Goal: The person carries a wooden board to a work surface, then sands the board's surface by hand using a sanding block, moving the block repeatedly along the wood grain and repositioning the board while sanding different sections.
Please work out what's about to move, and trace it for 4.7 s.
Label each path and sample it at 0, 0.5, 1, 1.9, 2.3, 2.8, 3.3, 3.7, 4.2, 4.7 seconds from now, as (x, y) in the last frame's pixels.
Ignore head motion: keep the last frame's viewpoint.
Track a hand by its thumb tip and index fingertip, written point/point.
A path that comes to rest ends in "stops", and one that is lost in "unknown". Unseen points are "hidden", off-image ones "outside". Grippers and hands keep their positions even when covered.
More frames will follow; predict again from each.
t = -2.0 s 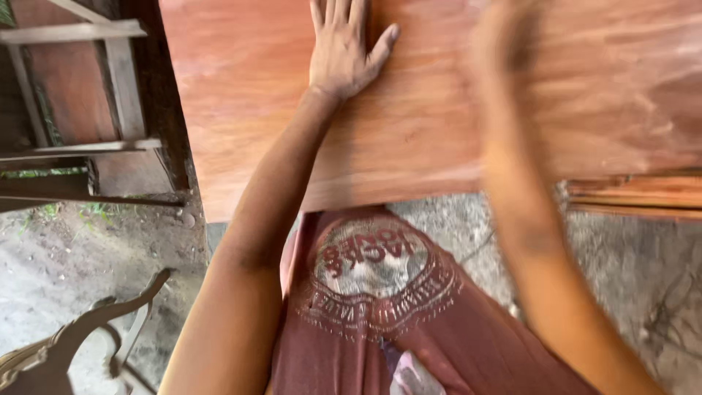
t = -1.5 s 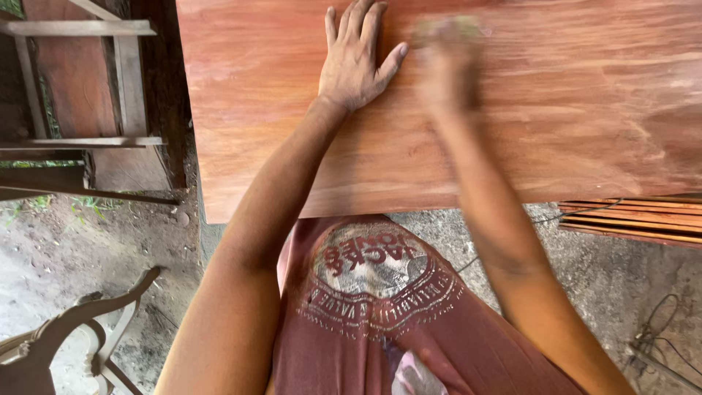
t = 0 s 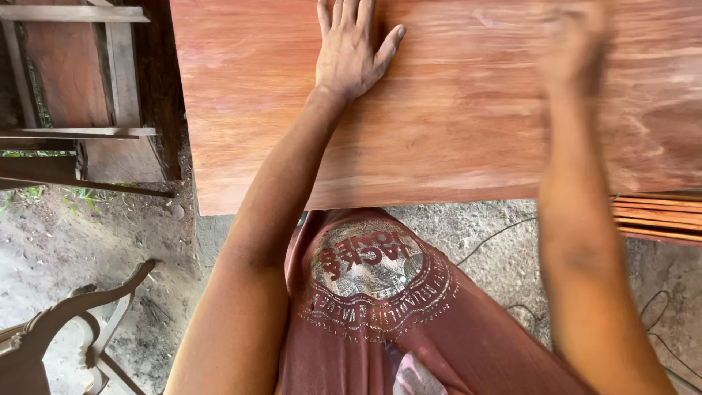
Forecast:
folded sandpaper pad: (573, 13) (569, 16) (476, 20) (435, 19) outside outside outside outside outside outside
right hand: (530, 20)/(527, 7) (542, 26)/(522, 8) (473, 26)/(466, 14) (440, 21)/(428, 21) (441, 0)/outside outside outside outside outside (500, 2)/outside

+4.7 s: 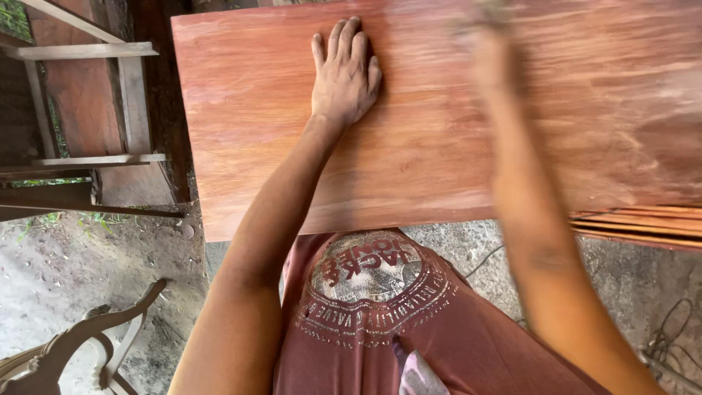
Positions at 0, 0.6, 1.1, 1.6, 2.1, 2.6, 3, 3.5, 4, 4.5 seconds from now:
folded sandpaper pad: (485, 15) (604, 21) (574, 41) (610, 96) (640, 144) (587, 145) (407, 191) (444, 170) (455, 184) (316, 152)
left hand: (373, 60)/(363, 38) (377, 59)/(360, 30) (372, 59)/(357, 38) (363, 61)/(348, 37) (358, 57)/(346, 32) (377, 86)/(366, 63) (378, 200)/(384, 170) (430, 180)/(429, 145) (449, 196)/(451, 172) (347, 156)/(333, 119)
right hand: (484, 29)/(468, 19) (582, 18)/outside (560, 31)/(553, 11) (616, 87)/(618, 66) (606, 155)/(629, 132) (568, 154)/(575, 143) (409, 198)/(418, 182) (467, 164)/(478, 160) (468, 166)/(477, 157) (414, 29)/outside

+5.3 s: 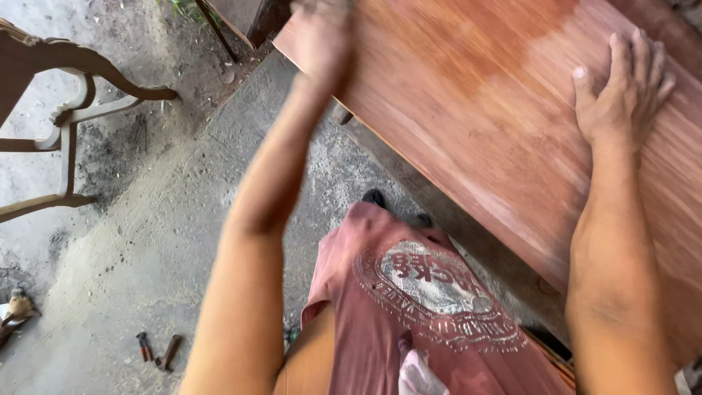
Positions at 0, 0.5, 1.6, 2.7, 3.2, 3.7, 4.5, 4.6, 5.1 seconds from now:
folded sandpaper pad: (324, 5) (418, 29) outside (383, 16) (400, 29) (392, 22) (380, 9) (378, 7) (375, 55)
left hand: (355, 31)/(360, 8) (426, 59)/(438, 37) (387, 39)/(387, 6) (346, 23)/outside (398, 28)/(406, 5) (387, 27)/(392, 2) (355, 20)/outside (381, 43)/(387, 16) (365, 60)/(379, 30)

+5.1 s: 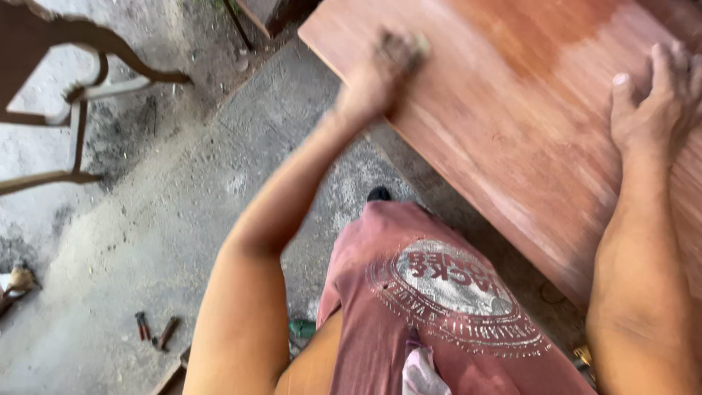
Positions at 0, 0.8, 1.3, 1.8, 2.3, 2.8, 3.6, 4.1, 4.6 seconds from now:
folded sandpaper pad: (401, 49) (306, 26) (388, 45) (470, 63) (533, 126) (536, 136) (457, 14) (501, 63) (516, 85)
left hand: (390, 54)/(407, 24) (331, 59)/(342, 18) (258, 34)/(251, 0) (468, 100)/(476, 79) (520, 142)/(560, 136) (516, 140)/(559, 133) (446, 44)/(472, 8) (483, 76)/(501, 52) (492, 88)/(517, 63)

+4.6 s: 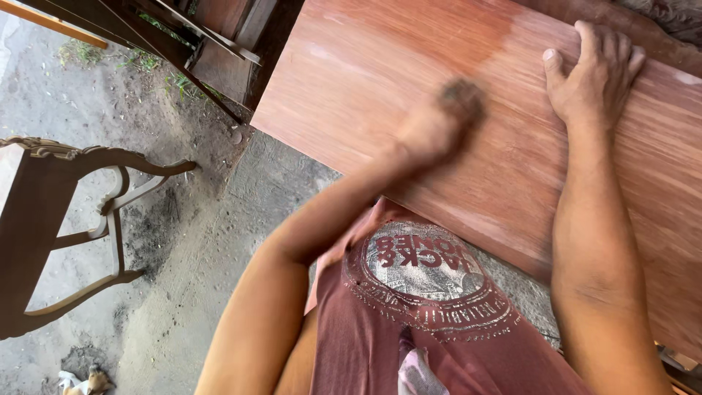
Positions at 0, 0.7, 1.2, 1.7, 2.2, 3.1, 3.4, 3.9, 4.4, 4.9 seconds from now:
folded sandpaper pad: (462, 100) (309, 31) (313, 37) (375, 44) (390, 56) (299, 24) (345, 50) (296, 27) (352, 46) (419, 71)
left hand: (441, 109)/(456, 81) (347, 55)/(349, 32) (348, 53)/(347, 25) (379, 67)/(386, 35) (382, 62)/(390, 31) (344, 39)/(337, 13) (359, 55)/(362, 26) (338, 54)/(340, 28) (365, 64)/(362, 35) (405, 77)/(410, 43)

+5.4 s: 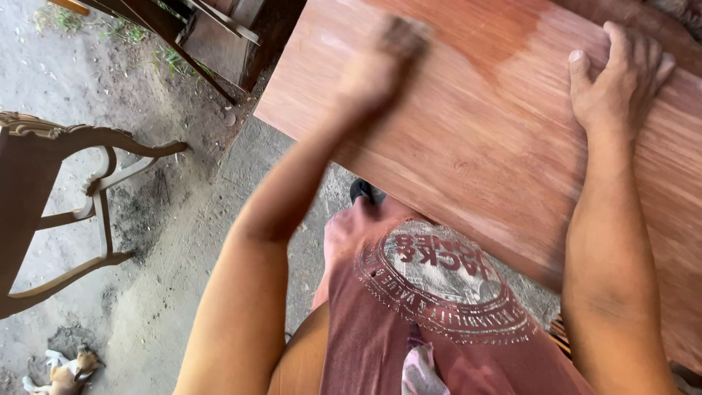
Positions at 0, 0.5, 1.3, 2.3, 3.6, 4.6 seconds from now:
folded sandpaper pad: (405, 38) (461, 120) (349, 135) (470, 95) (358, 30) (398, 45)
left hand: (406, 59)/(419, 34) (449, 141)/(476, 114) (341, 126)/(343, 126) (327, 64)/(319, 84) (313, 68)/(299, 44) (314, 71)/(300, 47)
right hand: (583, 67)/(607, 39) (578, 64)/(602, 36) (358, 142)/(380, 104) (450, 103)/(454, 83) (361, 64)/(352, 40) (378, 63)/(371, 36)

